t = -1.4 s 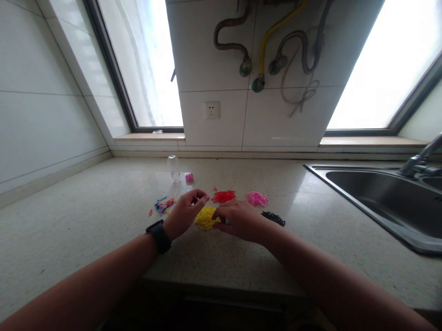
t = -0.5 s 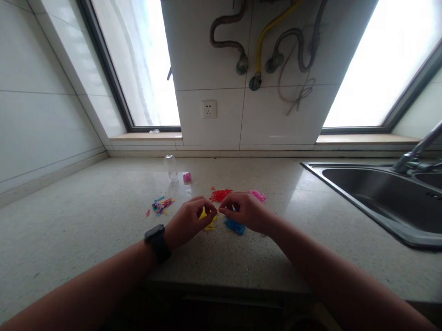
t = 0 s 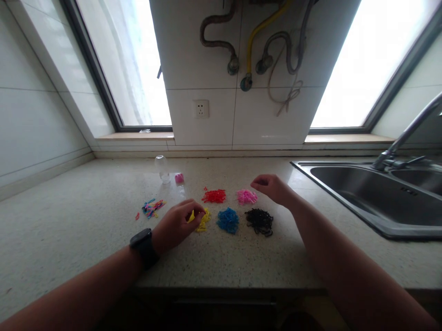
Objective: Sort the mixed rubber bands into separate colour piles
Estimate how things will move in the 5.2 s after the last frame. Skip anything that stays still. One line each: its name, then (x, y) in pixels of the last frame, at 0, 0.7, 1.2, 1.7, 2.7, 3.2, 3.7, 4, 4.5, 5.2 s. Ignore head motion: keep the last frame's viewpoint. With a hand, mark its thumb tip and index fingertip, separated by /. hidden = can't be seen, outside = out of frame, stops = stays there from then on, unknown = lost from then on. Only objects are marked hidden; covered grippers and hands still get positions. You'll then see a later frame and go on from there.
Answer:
blue rubber band: hidden hidden hidden hidden (162, 193) (209, 205) (228, 221) (229, 225) hidden hidden
left hand: (203, 214)/(203, 217) (203, 221)/(206, 223) (205, 228)/(208, 230) (158, 192)/(157, 192) (161, 194)/(159, 195) (205, 209)/(206, 205) (216, 244)/(232, 223) (215, 248)/(232, 230) (228, 284)/(239, 277) (229, 296)/(243, 289)
right hand: (251, 185)/(252, 187) (259, 189)/(258, 191) (261, 186)/(260, 189) (261, 185)/(260, 188) (261, 185)/(260, 188) (261, 186)/(260, 188) (261, 186)/(259, 189) (261, 186)/(259, 189) (261, 186)/(259, 189) (255, 182)/(254, 184)

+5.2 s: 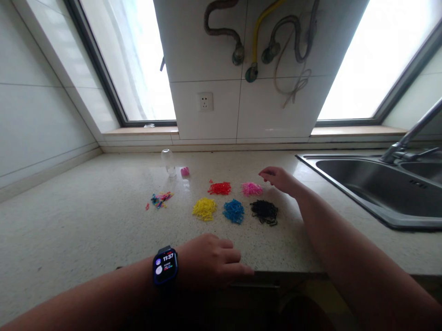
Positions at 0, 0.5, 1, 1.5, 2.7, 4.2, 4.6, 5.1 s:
dark rubber band: hidden hidden (172, 194) (174, 193) (223, 196) hidden hidden hidden
left hand: (237, 278)/(250, 272) (235, 277)/(248, 273) (235, 278)/(246, 274) (235, 278)/(248, 273) (233, 278)/(248, 273) (163, 188)/(159, 190) (162, 196)/(158, 198) (162, 196)/(161, 197)
right hand: (260, 174)/(259, 177) (187, 193)/(184, 192) (175, 193)/(175, 193) (177, 191)/(177, 192) (223, 192)/(226, 198) (271, 178)/(269, 181) stops

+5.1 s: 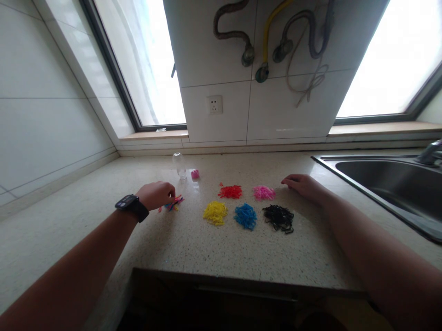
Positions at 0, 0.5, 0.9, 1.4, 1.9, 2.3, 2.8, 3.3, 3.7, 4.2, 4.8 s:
pink rubber band: (174, 199) (178, 195) (195, 193) (223, 212) (234, 220) (266, 185) (273, 190) (274, 191) (273, 192) hidden hidden
left hand: (173, 199)/(172, 200) (179, 195)/(175, 197) (195, 195)/(190, 199) (224, 214)/(221, 217) (231, 225)/(230, 226) (224, 221)/(225, 221) (222, 224)/(224, 223) (223, 225)/(225, 225) (224, 225)/(224, 226) (222, 232)/(226, 233) (182, 190)/(182, 190)
right hand: (283, 181)/(282, 185) (283, 181)/(282, 185) (284, 182)/(282, 185) (267, 184)/(265, 187) (238, 224)/(236, 223) (269, 184)/(268, 186) (275, 189)/(274, 191) (279, 191)/(275, 192) (279, 190)/(275, 191) (280, 184)/(277, 187) (280, 185)/(277, 187)

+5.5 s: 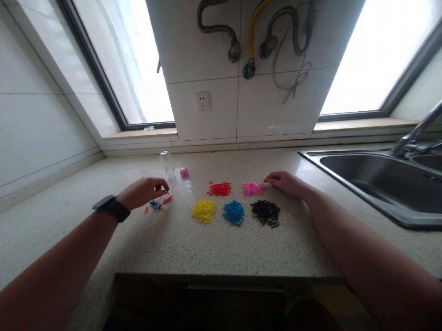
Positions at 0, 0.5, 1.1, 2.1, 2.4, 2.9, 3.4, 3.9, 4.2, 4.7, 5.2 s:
red rubber band: (169, 193) (191, 189) (213, 183) (215, 183) hidden hidden hidden hidden hidden hidden hidden
left hand: (167, 191)/(167, 192) (188, 188)/(185, 189) (213, 184)/(207, 184) (210, 181)/(213, 181) (212, 206)/(214, 206) (251, 278)/(253, 283) (247, 291)/(241, 291) (244, 297)/(235, 295) (246, 299)/(238, 294) stops
right hand: (267, 181)/(264, 183) (266, 181)/(263, 182) (266, 180)/(264, 182) (266, 179)/(263, 181) (266, 179)/(263, 181) (267, 180)/(265, 182) (259, 182)/(256, 183) (203, 193)/(199, 193) (173, 201)/(170, 200) (164, 202)/(166, 202) (163, 204)/(165, 202)

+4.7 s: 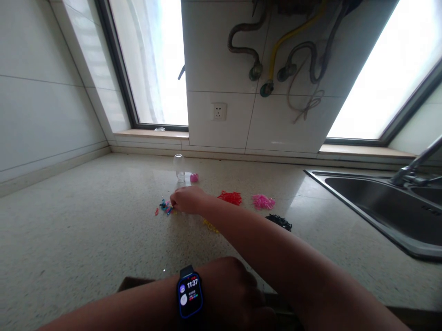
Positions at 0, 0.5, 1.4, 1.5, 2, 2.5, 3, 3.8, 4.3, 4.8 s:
black rubber band: hidden (172, 204) (225, 191) (248, 189) (276, 209) hidden hidden hidden hidden hidden
left hand: (268, 323)/(256, 315) (270, 323)/(255, 313) (266, 318)/(253, 312) (266, 317)/(253, 311) (269, 313)/(261, 312) (271, 318)/(267, 315) (267, 320)/(269, 316) (264, 321)/(263, 313) stops
right hand: (175, 206)/(176, 206) (175, 208)/(176, 206) (229, 190)/(227, 190) (250, 190)/(249, 191) (278, 208)/(276, 207) (279, 191)/(278, 192) stops

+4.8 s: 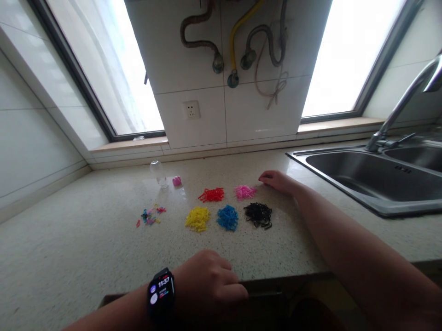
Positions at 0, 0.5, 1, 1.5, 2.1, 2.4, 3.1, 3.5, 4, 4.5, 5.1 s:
red rubber band: (162, 210) (162, 210) (162, 210) (162, 210) (162, 210) (163, 211) (163, 210) (164, 210) (166, 208) (195, 197) (198, 202)
left hand: (242, 306)/(241, 300) (243, 307)/(240, 301) (208, 236)/(214, 237) (161, 203)/(161, 206) (159, 210)/(158, 211) (158, 211)/(157, 213) (162, 210)/(159, 210) (161, 210)/(158, 212) (165, 209)/(160, 211) (194, 198)/(192, 201) (196, 204)/(200, 207)

